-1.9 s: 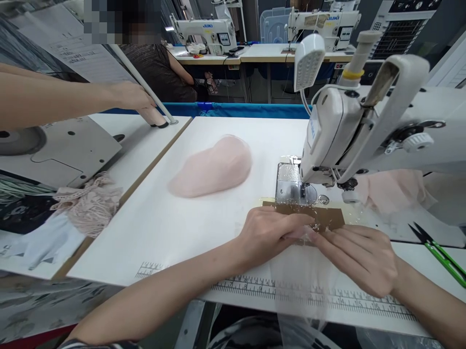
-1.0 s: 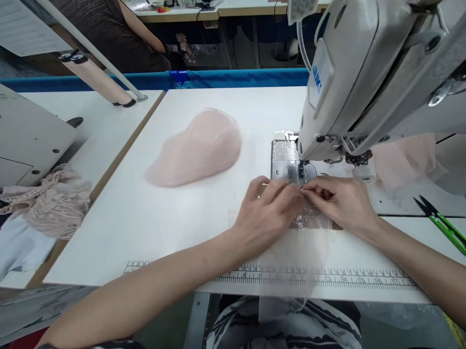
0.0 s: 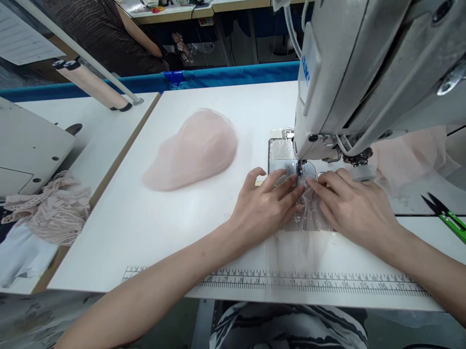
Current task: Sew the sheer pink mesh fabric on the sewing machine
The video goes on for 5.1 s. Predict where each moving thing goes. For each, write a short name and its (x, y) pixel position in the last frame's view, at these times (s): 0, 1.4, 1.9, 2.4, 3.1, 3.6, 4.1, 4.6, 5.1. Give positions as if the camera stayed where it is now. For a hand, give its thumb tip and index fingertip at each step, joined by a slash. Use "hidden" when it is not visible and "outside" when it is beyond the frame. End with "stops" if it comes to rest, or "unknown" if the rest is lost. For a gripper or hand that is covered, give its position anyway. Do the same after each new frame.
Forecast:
sheer pink mesh fabric piece: (302, 223) (306, 219) (303, 209) (307, 200) (307, 192) (301, 197) (302, 195) (302, 188) (304, 192)
left hand: (300, 201)/(305, 187) (306, 235)/(298, 215) (285, 217)/(289, 220) (294, 197)/(302, 206) (314, 202)/(297, 217) (294, 227)/(307, 212) (295, 216)/(308, 199) (292, 196)/(305, 184) (293, 215)/(307, 206)
right hand: (325, 193)/(312, 180) (324, 221)/(311, 211) (323, 224)/(315, 217) (327, 210)/(316, 217) (337, 195)/(321, 193) (328, 216)/(311, 221) (332, 204)/(311, 206) (319, 192)/(309, 188) (322, 205)/(313, 210)

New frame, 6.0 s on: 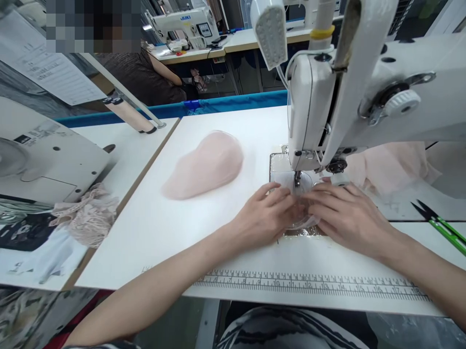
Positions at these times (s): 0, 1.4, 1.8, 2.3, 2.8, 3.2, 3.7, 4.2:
sheer pink mesh fabric piece: (300, 201) (298, 190) (297, 189) (297, 190) (297, 190) (297, 190) (297, 197) (297, 199)
left hand: (295, 217)/(303, 210) (289, 205)/(299, 198) (290, 202)/(298, 195) (291, 199)/(298, 192) (290, 197)/(298, 190) (290, 198)/(297, 189) (293, 201)/(293, 197) (290, 196)/(295, 193)
right hand: (318, 210)/(311, 214) (312, 199)/(304, 199) (314, 197)/(302, 195) (315, 194)/(299, 191) (316, 192)/(301, 189) (318, 192)/(302, 187) (319, 203)/(301, 209) (313, 209)/(302, 208)

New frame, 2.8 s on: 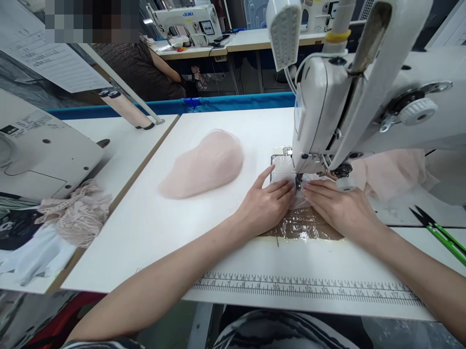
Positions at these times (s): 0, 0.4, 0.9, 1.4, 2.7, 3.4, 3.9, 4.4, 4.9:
sheer pink mesh fabric piece: (299, 192) (298, 192) (299, 200) (298, 201) (299, 204) (301, 203) (302, 204) (301, 202) (299, 201)
left hand: (291, 200)/(299, 192) (291, 200)/(298, 192) (295, 204)/(295, 200) (292, 199)/(297, 195) (294, 211)/(301, 196) (295, 216)/(294, 214) (293, 219)/(302, 206) (292, 214)/(301, 201) (291, 212)/(299, 201)
right hand: (317, 195)/(302, 191) (319, 195)/(303, 190) (321, 207)/(303, 211) (314, 212)/(303, 211) (309, 202)/(305, 184) (310, 244)/(304, 209) (320, 221)/(304, 220) (319, 217)/(304, 218) (319, 214)/(301, 210)

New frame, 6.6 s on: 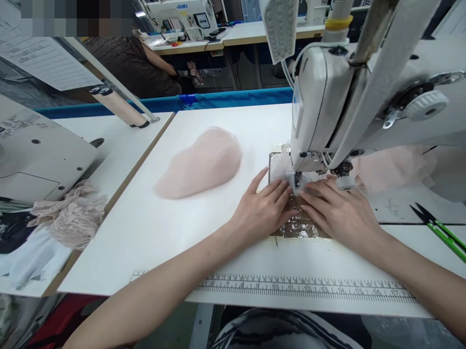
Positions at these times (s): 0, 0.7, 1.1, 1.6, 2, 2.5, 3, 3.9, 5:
sheer pink mesh fabric piece: (296, 190) (297, 184) (273, 214) (292, 227) (292, 221) (294, 220) (290, 238) (290, 243) (287, 255)
left hand: (298, 210)/(295, 189) (293, 197)/(289, 175) (307, 246)/(323, 245) (294, 212)/(287, 217) (296, 216)/(291, 221) (277, 206)/(290, 211) (304, 215)/(285, 224) (292, 209)/(303, 206) (302, 222)/(302, 217)
right hand: (307, 204)/(303, 194) (323, 194)/(313, 185) (339, 188)/(326, 181) (302, 220)/(302, 214) (307, 221)/(304, 220) (309, 213)/(311, 206) (305, 217)/(304, 216) (311, 216)/(305, 210) (319, 229)/(306, 235)

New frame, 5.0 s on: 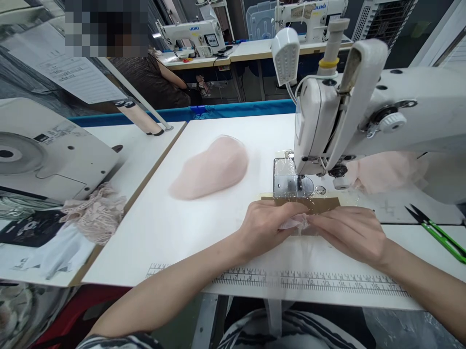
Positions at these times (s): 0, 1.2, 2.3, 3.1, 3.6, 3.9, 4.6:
sheer pink mesh fabric piece: (290, 247) (289, 250) (285, 250) (287, 247) (280, 259) (282, 247) (296, 240)
left hand: (303, 218)/(303, 214) (309, 227)/(308, 219) (297, 220)/(302, 226) (303, 220)/(305, 219) (314, 254)/(313, 254) (298, 219)/(296, 208) (300, 224)/(307, 212)
right hand: (318, 225)/(307, 228) (310, 227)/(309, 226) (311, 223)/(310, 224) (309, 222)/(310, 225) (317, 240)/(316, 243) (306, 212)/(307, 217) (313, 194)/(310, 196)

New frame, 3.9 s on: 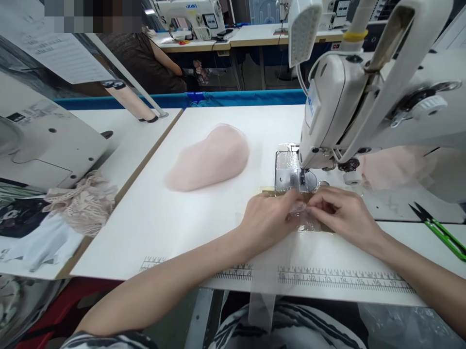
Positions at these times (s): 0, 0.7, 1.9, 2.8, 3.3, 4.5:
sheer pink mesh fabric piece: (284, 242) (298, 236) (297, 227) (301, 216) (302, 214) (305, 207)
left hand: (300, 214)/(299, 203) (303, 219)/(311, 208) (302, 211)/(307, 201) (301, 206)/(305, 193) (301, 206)/(304, 193) (291, 213)/(294, 219)
right hand: (309, 207)/(310, 212) (317, 189)/(313, 191) (325, 203)/(306, 197) (324, 201)/(310, 190) (324, 201)/(309, 190) (314, 219)/(311, 211)

